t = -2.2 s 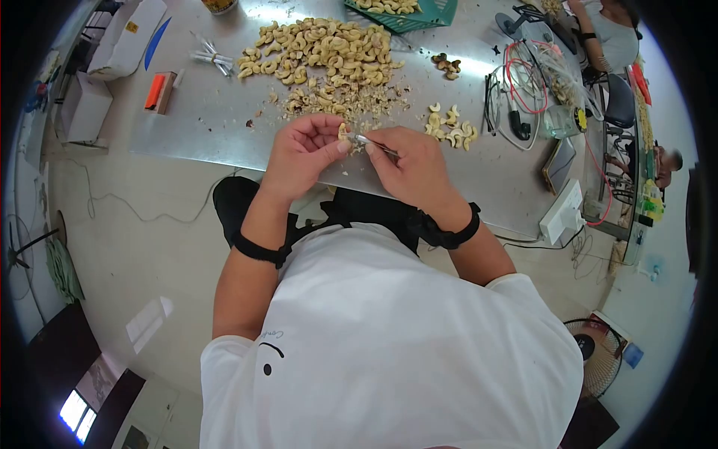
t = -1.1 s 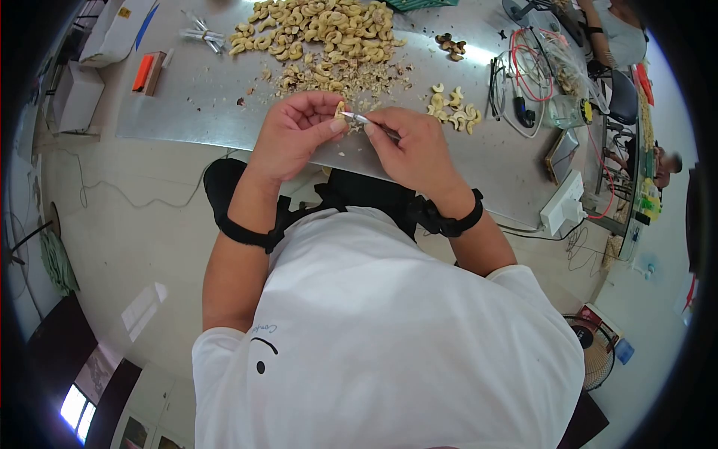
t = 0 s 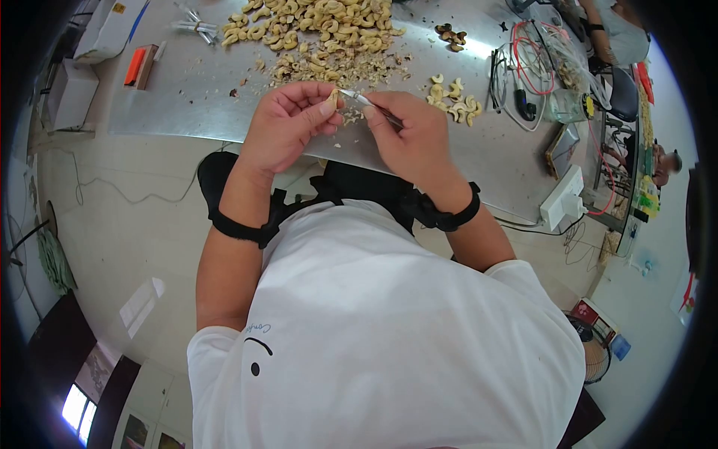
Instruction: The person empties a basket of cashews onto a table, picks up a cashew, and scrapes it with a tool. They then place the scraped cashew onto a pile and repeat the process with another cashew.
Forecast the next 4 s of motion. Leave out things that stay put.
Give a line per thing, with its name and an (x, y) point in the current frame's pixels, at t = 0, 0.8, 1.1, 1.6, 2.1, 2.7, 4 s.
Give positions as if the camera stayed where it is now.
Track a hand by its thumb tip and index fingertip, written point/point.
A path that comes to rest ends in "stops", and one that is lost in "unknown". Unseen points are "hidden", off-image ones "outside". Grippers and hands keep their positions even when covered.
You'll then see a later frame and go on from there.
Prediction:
left hand: (325, 104)/(335, 88) (323, 106)/(339, 92) (323, 108)/(339, 93) (329, 112)/(342, 93) (330, 112)/(340, 90) (334, 116)/(341, 93) (336, 117)/(339, 92)
right hand: (372, 112)/(369, 103) (370, 115)/(371, 115) (370, 116)/(369, 117) (366, 118)/(364, 121) (368, 115)/(369, 114) (372, 117)/(373, 118) (375, 123)/(373, 120)

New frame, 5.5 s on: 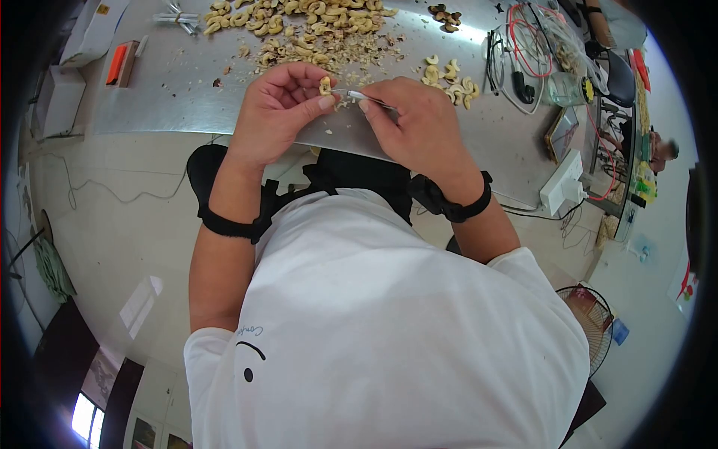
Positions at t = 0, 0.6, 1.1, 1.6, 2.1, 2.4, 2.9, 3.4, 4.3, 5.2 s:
small metal scraping knife: (365, 98) (363, 98) (365, 99) (369, 98) (366, 98) (367, 98) (372, 99) (376, 97) (362, 101) (366, 112)
left hand: (328, 100)/(326, 76) (326, 98)/(326, 76) (327, 96)/(330, 74) (329, 100)/(335, 79) (327, 99)/(331, 77) (329, 98)/(331, 77) (332, 106)/(339, 88) (334, 102)/(332, 83) (327, 95)/(317, 83) (332, 114)/(326, 82)
right hand: (368, 105)/(369, 99) (363, 105)/(365, 100) (369, 104)/(372, 99) (375, 104)/(378, 103) (372, 105)/(375, 102) (373, 106)/(379, 105) (379, 107)/(380, 102) (381, 102)/(379, 96) (360, 112)/(354, 102) (373, 121)/(366, 112)

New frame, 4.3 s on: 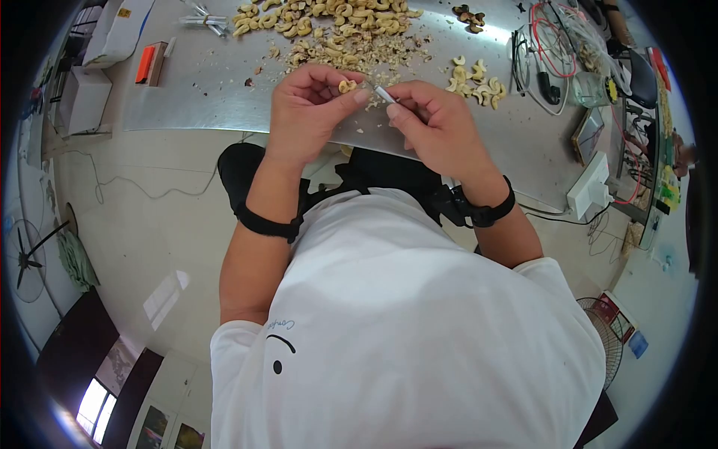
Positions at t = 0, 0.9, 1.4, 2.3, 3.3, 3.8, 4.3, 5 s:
pale cashew nut: (347, 86) (356, 93) stops
small metal scraping knife: (392, 101) (397, 112) (396, 113) (398, 116) (398, 106) (398, 114) (405, 103) (397, 109)
left hand: (358, 95)/(347, 83) (362, 113)/(356, 82) (363, 116)/(361, 87) (368, 117)/(362, 86) (370, 111)/(363, 83) (370, 112)/(359, 83) (366, 110)/(352, 84) (362, 108)/(350, 85)
right hand: (391, 111)/(384, 101) (403, 120)/(396, 111) (400, 121)/(393, 113) (405, 123)/(398, 114) (403, 114)/(398, 104) (403, 121)/(395, 111) (407, 110)/(400, 99) (401, 115)/(395, 108)

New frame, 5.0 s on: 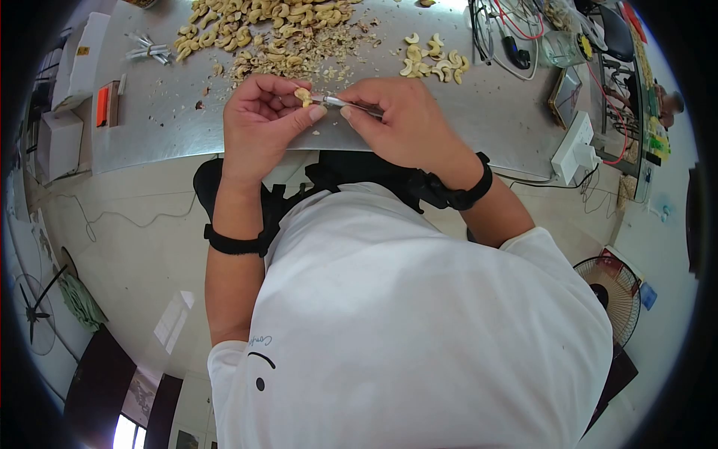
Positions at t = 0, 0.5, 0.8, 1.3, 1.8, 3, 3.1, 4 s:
small metal scraping knife: (346, 104) (344, 109) (345, 108) (345, 106) (343, 108) (332, 106) (336, 102) (339, 91)

